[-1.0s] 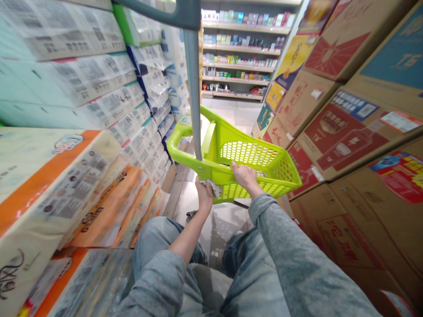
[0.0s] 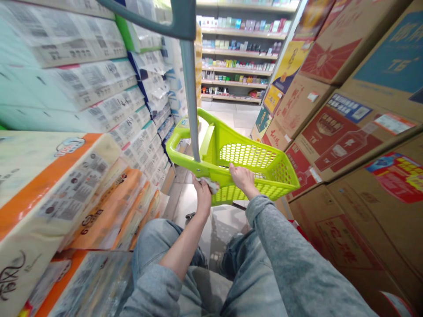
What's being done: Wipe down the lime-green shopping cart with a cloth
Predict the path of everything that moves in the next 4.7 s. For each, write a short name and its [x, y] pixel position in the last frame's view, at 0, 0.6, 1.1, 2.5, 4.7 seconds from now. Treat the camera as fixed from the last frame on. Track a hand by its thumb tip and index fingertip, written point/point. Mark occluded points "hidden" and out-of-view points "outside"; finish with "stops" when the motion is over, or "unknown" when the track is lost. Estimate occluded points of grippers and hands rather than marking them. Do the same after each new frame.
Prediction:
lime-green shopping cart: [233, 163] [238, 165] [237, 166] [239, 169] hidden
white patterned cloth: hidden [207, 183] [206, 191] [205, 167] [217, 148]

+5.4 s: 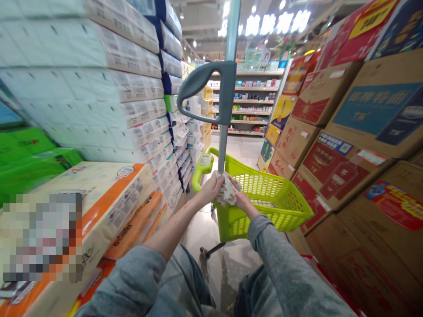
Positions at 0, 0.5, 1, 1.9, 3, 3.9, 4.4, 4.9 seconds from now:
lime-green shopping cart: [252, 195] [254, 195] [253, 194] [254, 192] [251, 190] stops
white patterned cloth: [227, 189] [232, 179] [213, 190] [222, 195] [230, 199] [229, 204] [231, 207] [214, 196]
left hand: [224, 176]/[227, 177] [227, 166]/[230, 166] [213, 181]/[212, 182] [219, 198]/[222, 190] [226, 198]/[225, 192] [226, 199]/[228, 196] [226, 206]/[230, 199] [209, 196]/[216, 188]
right hand: [227, 188]/[226, 188] [229, 188]/[228, 191] [229, 185]/[229, 195] [234, 183]/[232, 194] [236, 182]/[235, 193] [240, 182]/[237, 194] [246, 181]/[242, 194] [246, 180]/[241, 193]

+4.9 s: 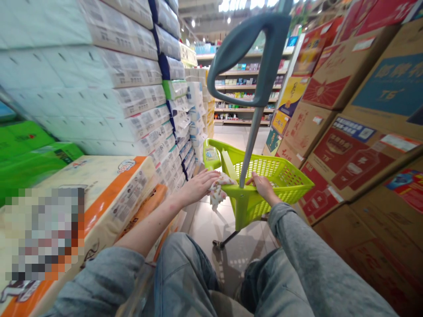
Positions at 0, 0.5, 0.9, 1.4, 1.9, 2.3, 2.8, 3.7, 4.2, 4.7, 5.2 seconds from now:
lime-green shopping cart: [256, 180] [251, 179] [243, 177] [236, 176] [238, 176] [239, 176] [238, 175] stops
white patterned cloth: [219, 188] [233, 200] [250, 195] [245, 196] [257, 184] [268, 186] [292, 179] [251, 195] [251, 195] [243, 194] [238, 189]
left hand: [215, 189]/[221, 180] [233, 199]/[232, 191] [250, 193]/[241, 192] [250, 187]/[237, 194] [253, 179]/[248, 182] [264, 183]/[259, 179] [251, 170]/[253, 171] [246, 166]/[249, 168] [217, 157]/[218, 158] [217, 159]/[218, 159] [221, 162]/[220, 161]
right hand: [253, 171]/[247, 184] [257, 173]/[253, 187] [263, 173]/[258, 183] [262, 179]/[253, 179] [283, 188]/[270, 187] [265, 188]/[262, 182] [309, 180]/[303, 172] [248, 195]/[251, 185] [252, 182]/[254, 192] [245, 182]/[249, 191] [240, 184]/[245, 186]

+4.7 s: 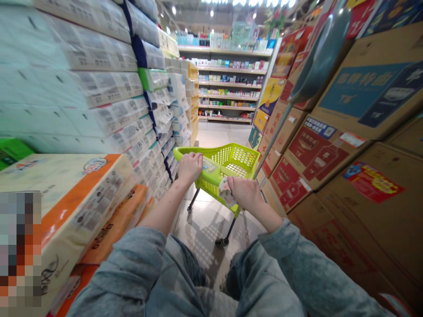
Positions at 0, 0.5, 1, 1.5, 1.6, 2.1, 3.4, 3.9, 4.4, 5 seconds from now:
white patterned cloth: [227, 190] [223, 185] [225, 181] [228, 180] [226, 178] [224, 177] [252, 182] [227, 168] [224, 168] [234, 180]
left hand: [201, 156]/[202, 156] [205, 159]/[204, 158] [209, 160]/[207, 159] [212, 162]/[208, 161] [212, 162]/[209, 161] [212, 163]/[208, 163] [215, 164]/[210, 165] [216, 165]/[212, 166] [217, 167]/[214, 167] [213, 164]/[209, 169]
right hand: [229, 178]/[233, 186] [224, 180]/[229, 182] [229, 175]/[233, 179] [233, 168]/[235, 178] [233, 169]/[235, 176] [227, 170]/[233, 174] [251, 183]/[252, 182] [230, 169]/[234, 172] [224, 170]/[227, 165] [224, 162]/[225, 168]

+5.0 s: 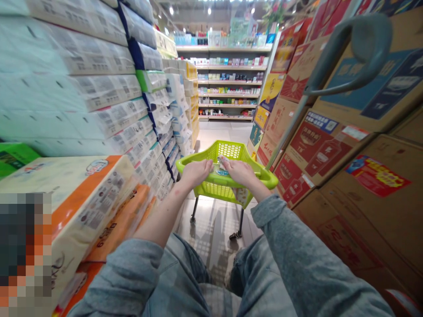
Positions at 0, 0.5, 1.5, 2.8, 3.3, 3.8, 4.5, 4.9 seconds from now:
lime-green shopping cart: [225, 169] [224, 168] [223, 168] [219, 173] [210, 173] [200, 173] [198, 177] [200, 178]
white patterned cloth: [233, 178] [221, 164] [228, 163] [231, 164] [231, 166] [231, 168] [246, 160] [252, 169]
left hand: [212, 163]/[208, 167] [212, 163]/[207, 171] [211, 168]/[207, 174] [34, 263]/[29, 262] [171, 202]/[172, 188] [206, 188]/[198, 199] [220, 188]/[215, 197] [224, 184]/[220, 191]
right hand: [222, 160]/[224, 166] [220, 163]/[224, 167] [228, 160]/[231, 163] [228, 164]/[233, 165] unknown

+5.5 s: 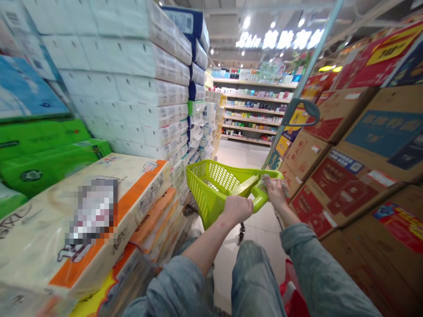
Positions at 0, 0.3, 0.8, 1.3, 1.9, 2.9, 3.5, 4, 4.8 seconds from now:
white patterned cloth: [272, 185] [269, 190] [266, 185] [265, 181] [262, 203] [273, 203] [246, 192] [247, 194] [243, 191]
left hand: [250, 200]/[245, 207] [252, 200]/[248, 205] [254, 199]/[250, 206] [241, 189]/[237, 197] [240, 190]/[237, 199] [238, 180]/[247, 181] [237, 182]/[244, 186] [238, 190]/[236, 194] [238, 191]/[236, 195]
right hand: [267, 178]/[267, 179] [258, 200]/[258, 190] [257, 190]/[253, 186] [260, 185]/[256, 181] [246, 210]/[257, 198] [260, 212]/[261, 198] [248, 195]/[253, 197] [251, 197]/[249, 191] [246, 191]/[246, 194]

